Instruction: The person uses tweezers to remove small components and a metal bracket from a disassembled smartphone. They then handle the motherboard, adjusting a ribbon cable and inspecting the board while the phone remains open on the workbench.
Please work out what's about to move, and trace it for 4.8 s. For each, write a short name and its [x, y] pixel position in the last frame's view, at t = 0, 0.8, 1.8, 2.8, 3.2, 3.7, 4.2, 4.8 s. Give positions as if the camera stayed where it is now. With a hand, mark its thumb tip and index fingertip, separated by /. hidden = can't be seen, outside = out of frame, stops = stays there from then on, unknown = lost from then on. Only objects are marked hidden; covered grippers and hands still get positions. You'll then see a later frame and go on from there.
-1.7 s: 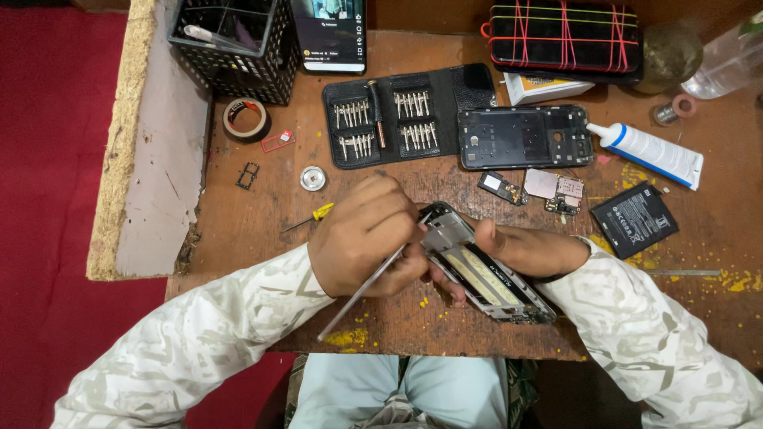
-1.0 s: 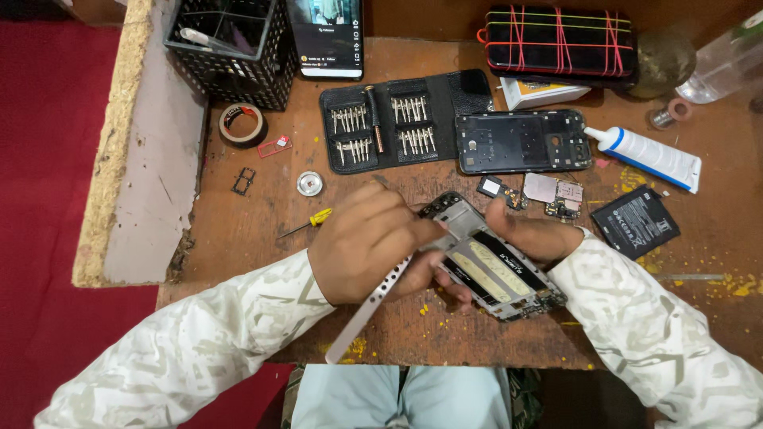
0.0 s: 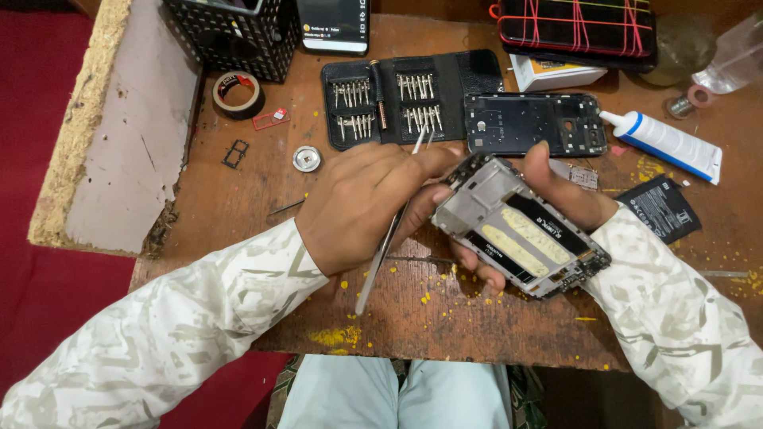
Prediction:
metal tweezers: [392, 224] [381, 235] [359, 194] [391, 249] stops
opened smartphone chassis: [520, 226] [503, 245] [511, 141] [504, 172] [500, 176] [497, 181] [495, 186] [494, 187]
left hand: [447, 196]/[446, 158] [447, 202]/[442, 195] [417, 165]/[405, 150] [442, 218]/[409, 217] [446, 230]/[406, 220] [449, 231]/[404, 217] [447, 233]/[404, 221] [448, 239]/[404, 223]
right hand: [547, 153]/[451, 222] [530, 187]/[441, 233] [495, 173]/[477, 134] [500, 208]/[496, 132] [497, 213]/[481, 148] [496, 220]/[477, 179] [492, 226]/[474, 201] [494, 226]/[473, 201]

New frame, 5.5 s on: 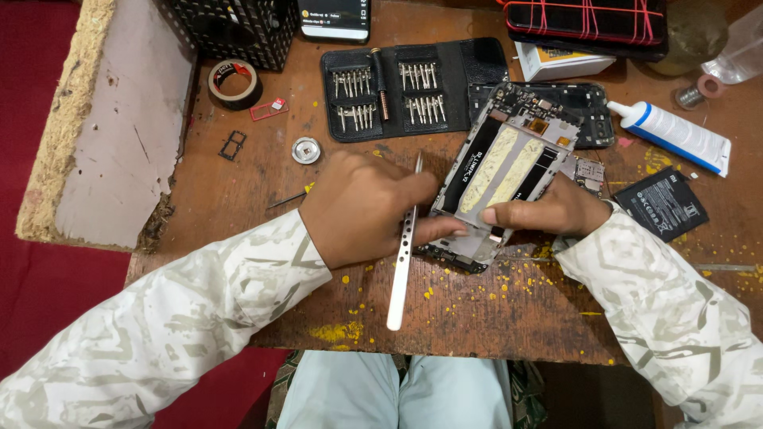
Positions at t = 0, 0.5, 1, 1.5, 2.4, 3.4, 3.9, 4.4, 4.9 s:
metal tweezers: [407, 242] [422, 228] [422, 226] [419, 229] [391, 236] [404, 238] [420, 204] [418, 249] [437, 272]
opened smartphone chassis: [501, 176] [499, 179] [498, 181] [496, 181] [514, 153] [515, 150] [511, 155] [491, 242] [471, 265]
left hand: [455, 232]/[406, 208] [457, 242]/[448, 171] [457, 234]/[444, 177] [453, 237]/[444, 177] [445, 188]/[436, 176] [449, 222]/[433, 175] [452, 240]/[430, 96] [436, 278]/[482, 165] [455, 305]/[486, 203]
right hand: [495, 217]/[476, 189] [494, 222]/[475, 195] [492, 222]/[475, 197] [487, 225]/[472, 198] [528, 142]/[488, 132] [525, 138]/[487, 128] [496, 215]/[467, 165] [618, 135]/[631, 100] [617, 148]/[626, 121]

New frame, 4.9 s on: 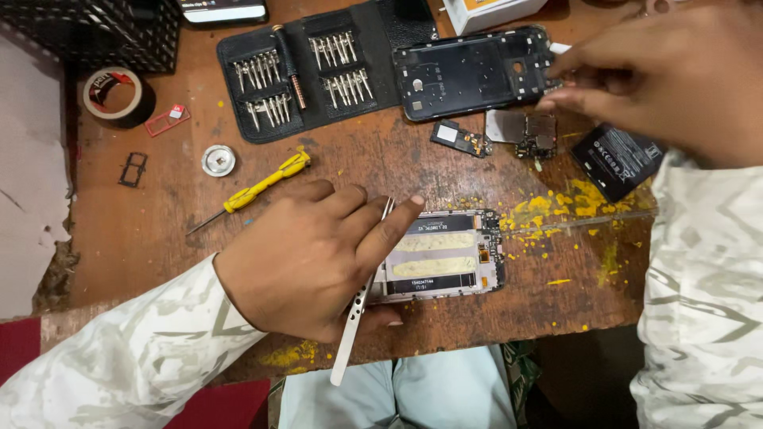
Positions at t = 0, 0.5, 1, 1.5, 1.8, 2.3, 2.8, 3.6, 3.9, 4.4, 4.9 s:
metal tweezers: [362, 290] [343, 289] [341, 250] [280, 287] [310, 229] [305, 226] [286, 219] [286, 218] [294, 225] [307, 259] [301, 268]
phone motherboard: [522, 131] [521, 131] [515, 141] [395, 168] [375, 178] [370, 178] [365, 174] [367, 163] [372, 170] [375, 190] [387, 191]
left hand: [391, 320]/[406, 199] [401, 292]/[395, 193] [357, 219]/[382, 181] [344, 222]/[356, 176] [350, 195]/[331, 139] [337, 182]/[324, 148] [316, 168]/[306, 137] [322, 164]/[315, 133] [331, 178]/[323, 129] [343, 196]/[334, 184] [369, 224]/[353, 179]
right hand: [554, 104]/[560, 70] [531, 173]/[544, 110] [528, 168]/[540, 123] [426, 151]/[419, 141] [423, 184]/[395, 145] [423, 186]/[391, 145] [426, 178]/[395, 138] [430, 167]/[401, 118] [426, 175]/[401, 132] [413, 197]/[398, 169] [425, 179]/[403, 168]

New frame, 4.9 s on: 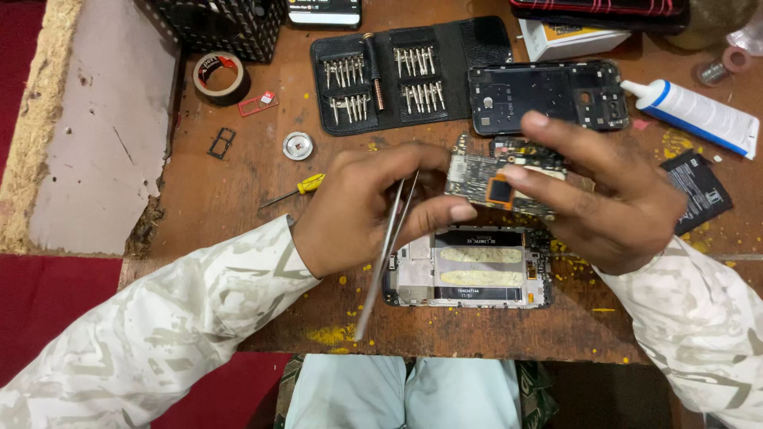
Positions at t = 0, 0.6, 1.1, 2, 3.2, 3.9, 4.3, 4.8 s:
metal tweezers: [389, 244] [350, 211] [342, 199] [340, 219] [378, 289] [397, 248] [399, 251] [393, 248]
phone motherboard: [501, 179] [489, 174] [496, 163] [494, 177] [483, 179] [487, 185] [487, 187] [485, 193]
left hand: [460, 212]/[448, 171] [438, 169]/[441, 176] [435, 163]/[447, 180] [439, 185]/[446, 193] [447, 249]/[470, 208] [461, 222]/[456, 205] [448, 223]/[465, 205] [448, 222]/[466, 203]
right hand: [514, 180]/[505, 164] [496, 209]/[471, 182] [511, 185]/[490, 181] [514, 198]/[494, 197] [498, 205]/[492, 196] [487, 210]/[479, 201] [486, 209]/[481, 202] [483, 215]/[479, 201]

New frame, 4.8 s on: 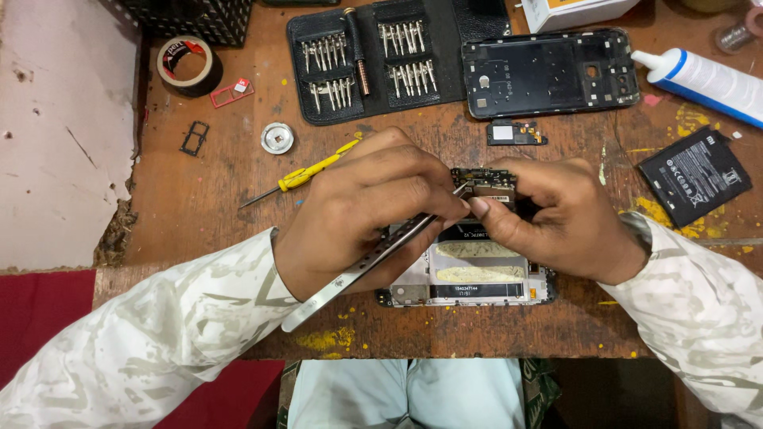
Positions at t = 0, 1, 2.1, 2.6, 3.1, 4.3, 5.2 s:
metal tweezers: [376, 259] [352, 214] [393, 232] [395, 232] [404, 266] [406, 288] [397, 287]
phone motherboard: [480, 187] [489, 161] [474, 175] [478, 172] [494, 237] [504, 209] [491, 224]
left hand: [438, 226]/[456, 206] [429, 184]/[443, 160] [435, 206]/[440, 180] [429, 205]/[445, 179] [444, 234]/[488, 198] [469, 259]/[475, 218] [432, 247]/[468, 203]
right hand: [479, 212]/[475, 195] [515, 169]/[499, 186] [491, 198]/[472, 200] [505, 183]/[482, 194] [513, 176]/[502, 222] [519, 277]/[471, 146] [492, 300]/[473, 156]

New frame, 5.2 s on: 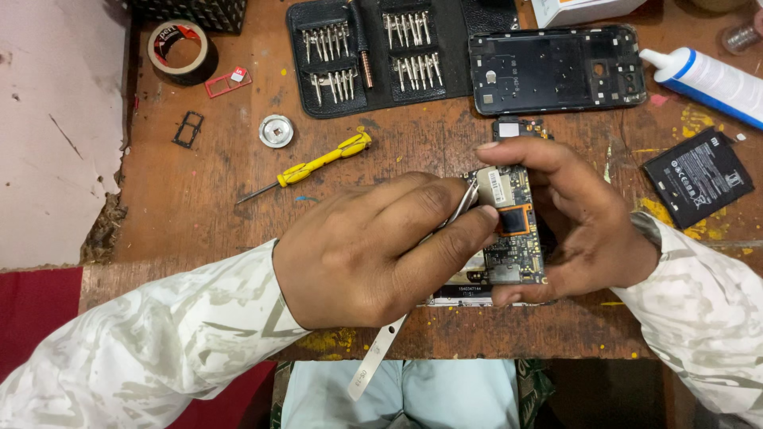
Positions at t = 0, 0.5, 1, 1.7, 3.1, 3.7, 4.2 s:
left hand: [447, 250]/[489, 205] [444, 253]/[476, 207] [446, 258]/[476, 209] [451, 259]/[481, 213] [444, 252]/[473, 206] [443, 253]/[475, 204] [438, 253]/[465, 203]
right hand: [504, 304]/[488, 154] [497, 299]/[483, 161] [501, 298]/[478, 163] [566, 233]/[459, 180] [554, 238]/[457, 181] [553, 234]/[461, 175] [544, 244]/[455, 178]

